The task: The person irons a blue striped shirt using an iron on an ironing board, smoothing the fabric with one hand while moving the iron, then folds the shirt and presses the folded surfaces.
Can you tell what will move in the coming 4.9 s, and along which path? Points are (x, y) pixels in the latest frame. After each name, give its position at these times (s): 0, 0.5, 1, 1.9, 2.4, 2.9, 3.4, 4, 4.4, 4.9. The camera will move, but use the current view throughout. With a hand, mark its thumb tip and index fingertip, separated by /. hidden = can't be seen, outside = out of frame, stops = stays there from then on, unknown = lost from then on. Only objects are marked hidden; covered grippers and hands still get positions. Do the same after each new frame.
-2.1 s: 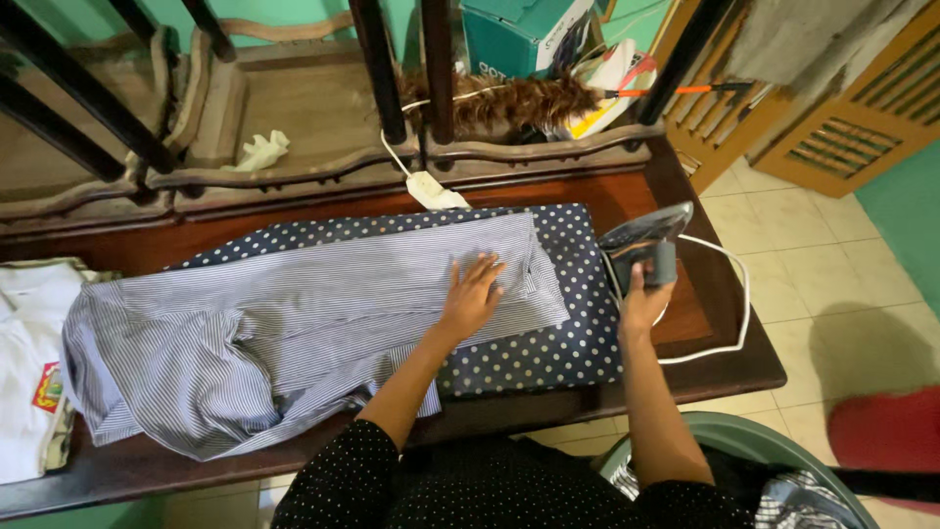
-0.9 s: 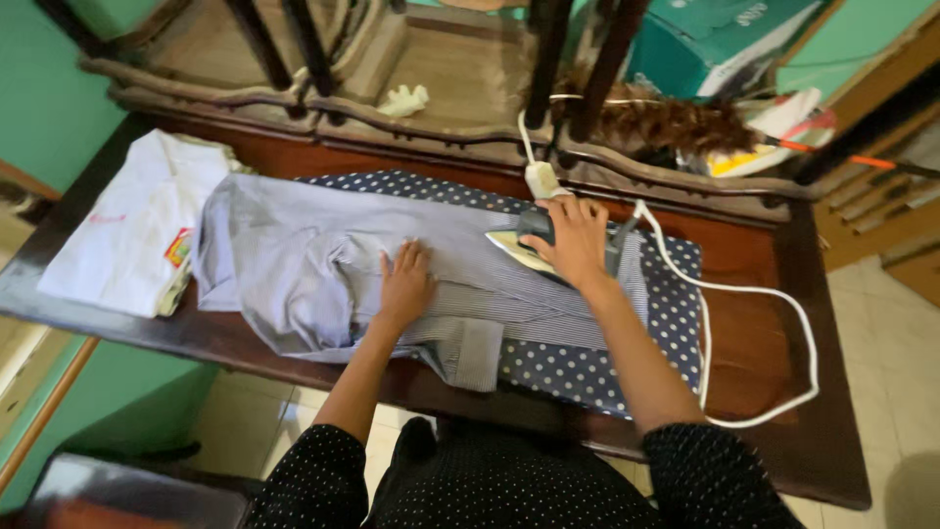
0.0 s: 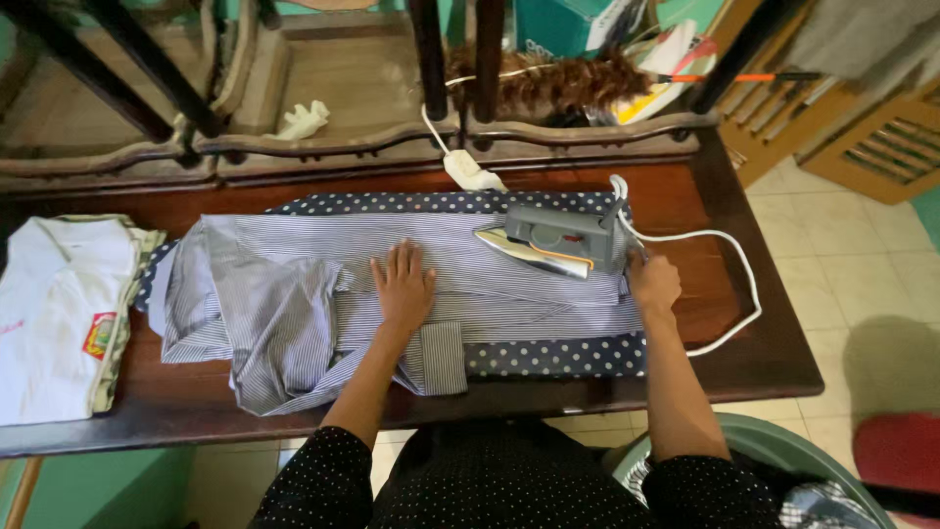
grey electric iron: (555, 240) (541, 237) (413, 232) (262, 235) (258, 241) (413, 234) (402, 286) (469, 276) (473, 259) (552, 255)
blue striped shirt: (404, 291) (403, 292) (393, 292) (381, 286) (387, 293) stops
left hand: (432, 271)/(416, 247) (392, 276)/(381, 257) (221, 286)/(174, 270) (186, 278)/(160, 262) (182, 277)/(155, 246) (263, 265)/(242, 240) (312, 263)/(303, 235) (371, 308)/(359, 247) (388, 252)/(376, 226) (454, 251)/(446, 225)
right hand: (634, 251)/(643, 253) (509, 228)/(529, 202) (359, 234)/(384, 204) (191, 238)/(220, 212) (190, 243)/(218, 216) (371, 218)/(409, 204) (358, 282)/(390, 257) (439, 269)/(469, 255) (441, 237)/(478, 229) (522, 235)/(552, 228)

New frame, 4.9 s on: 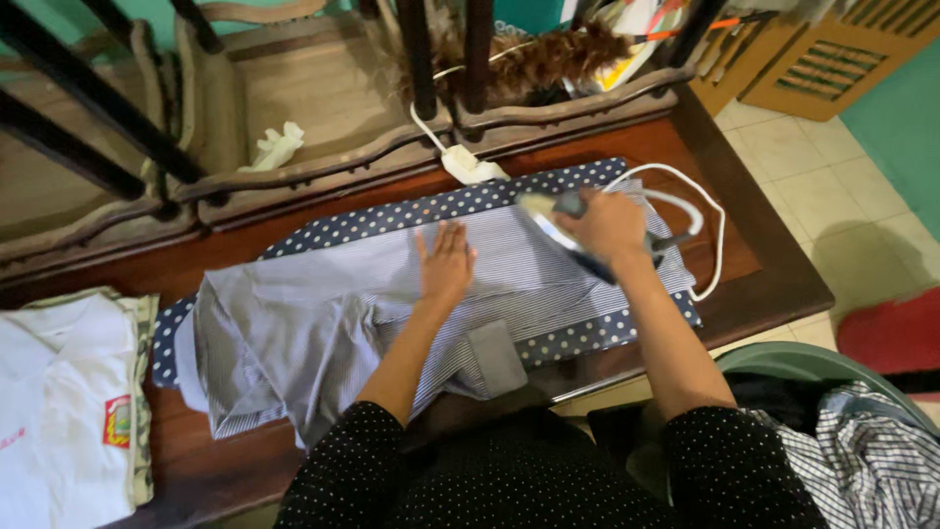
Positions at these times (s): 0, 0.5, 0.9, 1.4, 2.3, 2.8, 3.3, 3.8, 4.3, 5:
grey electric iron: (585, 234) (634, 223) (622, 226) (510, 246) (520, 238) (670, 228) (722, 200) (711, 196) stops
blue striped shirt: (426, 304) (426, 304) (426, 304) (426, 304) (426, 304) (426, 304) (426, 304) (426, 304) (448, 311) (419, 300)
left hand: (474, 250)/(459, 226) (489, 260)/(473, 229) (491, 263)/(476, 233) (379, 279)/(356, 259) (442, 248)/(427, 223) (492, 251)/(482, 224) (564, 253)/(559, 225) (528, 262)/(527, 242) (327, 346)/(334, 311) (292, 293)/(290, 290)
right hand: (553, 220)/(578, 207) (612, 197)/(647, 200) (590, 214)/(613, 196) (468, 248)/(486, 214) (483, 233)/(505, 204) (645, 204)/(676, 194) (723, 218)/(741, 211) (629, 256)/(658, 245) (471, 357)/(472, 329) (473, 298)/(467, 302)

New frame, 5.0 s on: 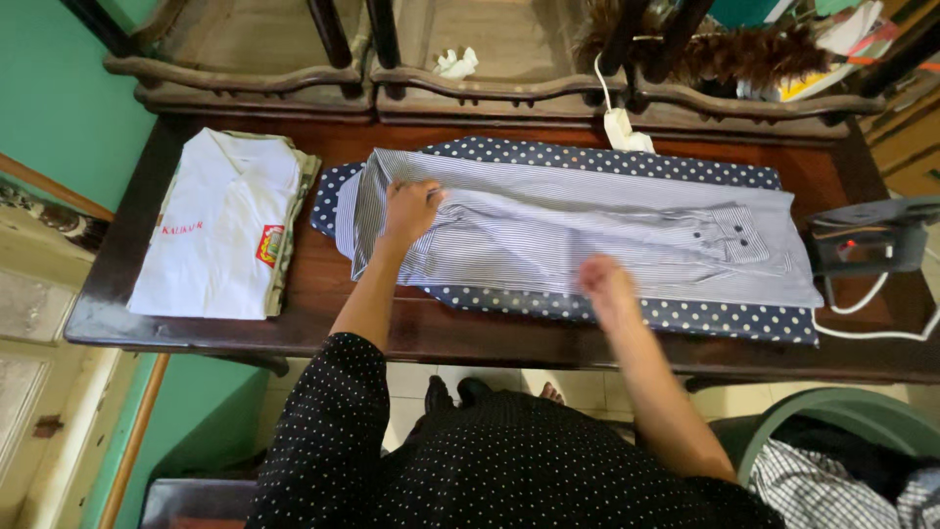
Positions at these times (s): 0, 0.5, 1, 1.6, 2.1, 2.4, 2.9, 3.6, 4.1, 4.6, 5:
blue striped shirt: (573, 235) (560, 240) (568, 236) (605, 220) (697, 216) (783, 202) (783, 202) (741, 211) (773, 214) outside (595, 196)
left hand: (446, 193)/(441, 191) (445, 166)/(430, 166) (465, 204)/(434, 198) (532, 194)/(529, 190) (626, 212)/(628, 190) (628, 234)/(624, 206) (589, 212)/(577, 188) (653, 231)/(649, 204) (674, 239)/(667, 208) (598, 203)/(600, 199) (382, 179)/(423, 184)
right hand: (600, 258)/(593, 260) (553, 245)/(553, 257) (600, 289)/(593, 290) (723, 245)/(741, 236) (759, 244)/(788, 244) (753, 244)/(800, 239) (663, 241)/(672, 215) (768, 261)/(820, 261) (797, 237)/(796, 230) (803, 192)/(845, 162) (470, 210)/(502, 166)

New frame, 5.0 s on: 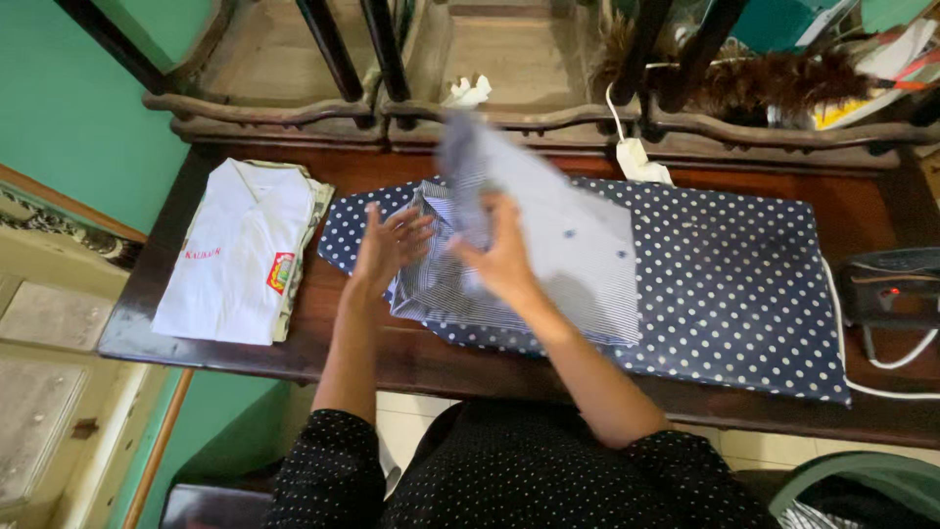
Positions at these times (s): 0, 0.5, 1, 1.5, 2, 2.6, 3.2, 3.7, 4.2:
blue striped shirt: (521, 253) (459, 245) (609, 207) (673, 215) (691, 219) (712, 233) (647, 259) (626, 263) (588, 261)
left hand: (372, 207)/(416, 210) (403, 237)/(403, 238) (510, 220)/(507, 218) (525, 238)/(505, 219) (501, 246)/(505, 200) (506, 229)/(519, 211) (498, 234)/(485, 235) (475, 237)/(447, 224) (529, 314)/(501, 309)
right hand: (449, 241)/(482, 198) (600, 244)/(626, 239) (725, 247)/(756, 214) (752, 291)/(736, 275) (737, 314)/(716, 262) (776, 279)/(768, 255) (711, 261)/(732, 252) (690, 257)/(701, 242) (574, 230)/(581, 201)

